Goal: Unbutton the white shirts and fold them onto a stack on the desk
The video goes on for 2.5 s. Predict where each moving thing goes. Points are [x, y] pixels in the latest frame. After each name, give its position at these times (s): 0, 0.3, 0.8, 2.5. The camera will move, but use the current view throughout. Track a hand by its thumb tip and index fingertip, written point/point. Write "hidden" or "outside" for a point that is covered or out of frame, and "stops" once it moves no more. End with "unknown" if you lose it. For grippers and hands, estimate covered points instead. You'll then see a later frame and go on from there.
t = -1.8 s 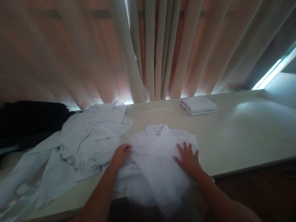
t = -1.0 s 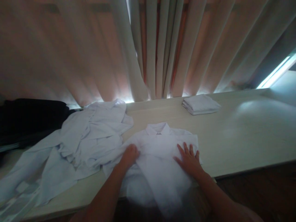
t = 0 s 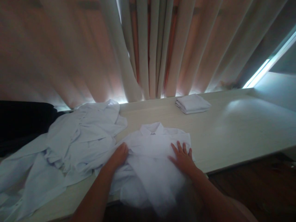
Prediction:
left hand: [127, 150]/[129, 151] [127, 152]/[129, 152] [131, 150]/[132, 150] [84, 164]/[83, 162]

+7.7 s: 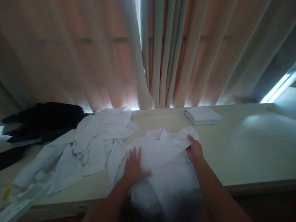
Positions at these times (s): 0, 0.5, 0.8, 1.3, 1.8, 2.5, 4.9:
white collared shirt: [161, 165] [161, 166] [161, 168] [160, 165] [162, 162] [199, 28] [158, 157]
left hand: [149, 170]/[140, 148] [135, 163]/[131, 149] [134, 157]/[132, 152] unknown
right hand: [188, 135]/[189, 134] [191, 140]/[191, 139] [190, 146]/[195, 140] [187, 149]/[190, 145] [187, 143]/[187, 141] unknown

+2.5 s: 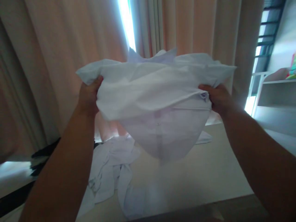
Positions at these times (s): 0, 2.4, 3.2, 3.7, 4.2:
white collared shirt: [157, 114] [159, 179] [160, 200] outside outside
left hand: [102, 77]/[105, 76] [133, 174]/[131, 174] outside outside outside
right hand: [200, 88]/[201, 82] [185, 169]/[187, 164] [207, 197]/[206, 199] outside outside

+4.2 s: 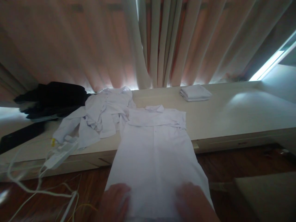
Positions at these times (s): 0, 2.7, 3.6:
white collared shirt: [156, 154] [161, 159] [159, 132]
left hand: [126, 201]/[129, 192] [104, 182]/[114, 173] unknown
right hand: [180, 205]/[178, 198] [231, 204]/[214, 196] [178, 105]/[179, 106]

